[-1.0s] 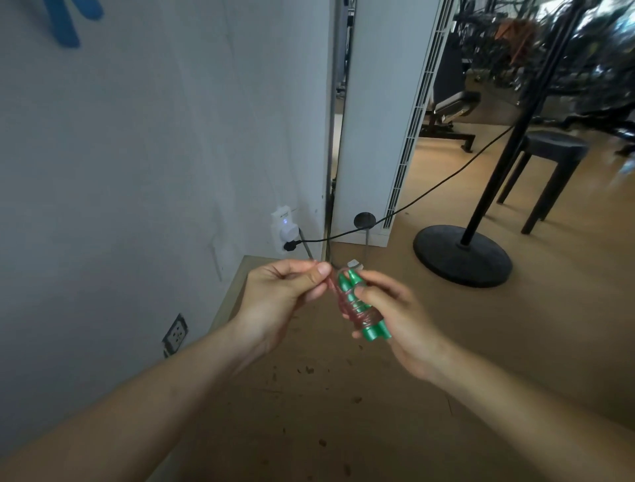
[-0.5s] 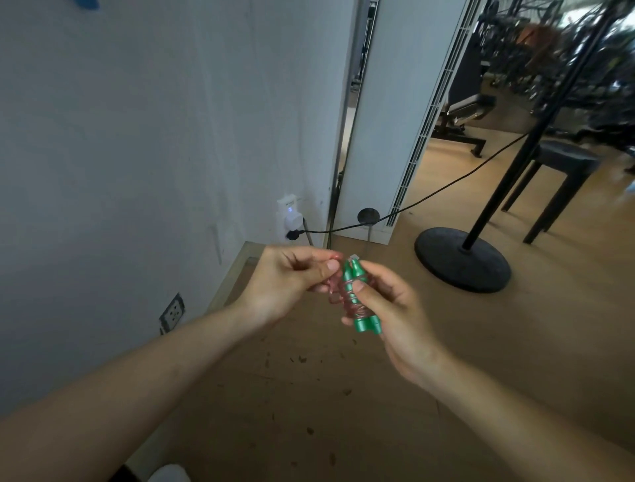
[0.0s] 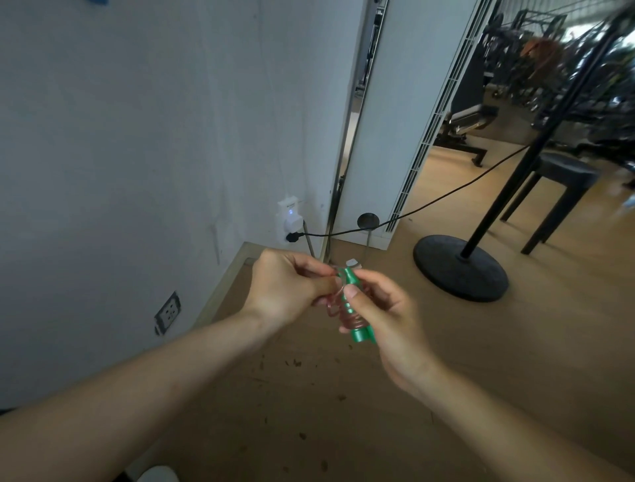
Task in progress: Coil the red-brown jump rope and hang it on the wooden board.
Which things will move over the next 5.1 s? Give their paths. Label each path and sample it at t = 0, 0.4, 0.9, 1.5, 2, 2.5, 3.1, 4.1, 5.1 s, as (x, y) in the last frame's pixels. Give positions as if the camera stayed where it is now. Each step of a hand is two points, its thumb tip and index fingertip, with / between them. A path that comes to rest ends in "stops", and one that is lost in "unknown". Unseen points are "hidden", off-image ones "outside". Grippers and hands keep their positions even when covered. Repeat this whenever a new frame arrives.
red-brown jump rope with green handles: (354, 309) (364, 309) (359, 320) (362, 317) (365, 312) (369, 308) (368, 310) (349, 324) (346, 300)
left hand: (341, 282)/(335, 275) (341, 283)/(345, 266) (331, 296)/(333, 290) (340, 296)/(340, 286) (344, 291)/(343, 282) (342, 302)/(349, 286) (320, 267)/(322, 273) (336, 270)/(342, 275) (324, 244)/(331, 249)
right hand: (347, 293)/(346, 274) (353, 291)/(355, 277) (343, 304)/(345, 291) (349, 296)/(351, 288) (351, 295)/(355, 286) (348, 308)/(355, 295) (360, 302)/(360, 289) (350, 300)/(348, 286) (349, 271)/(348, 257)

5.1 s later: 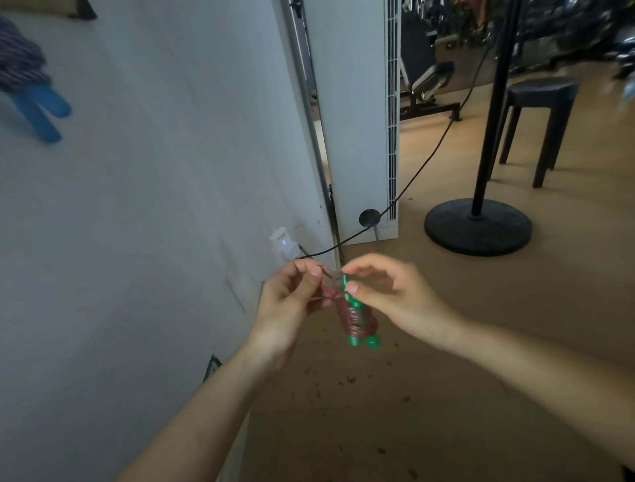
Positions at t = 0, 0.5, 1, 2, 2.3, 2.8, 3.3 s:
red-brown jump rope with green handles: (356, 315) (276, 297) (161, 290) hidden outside outside outside
left hand: (317, 270)/(326, 273) (251, 247)/(261, 256) (85, 195)/(102, 203) unknown
right hand: (349, 286)/(344, 274) (303, 291)/(304, 290) (148, 222)/(145, 226) unknown

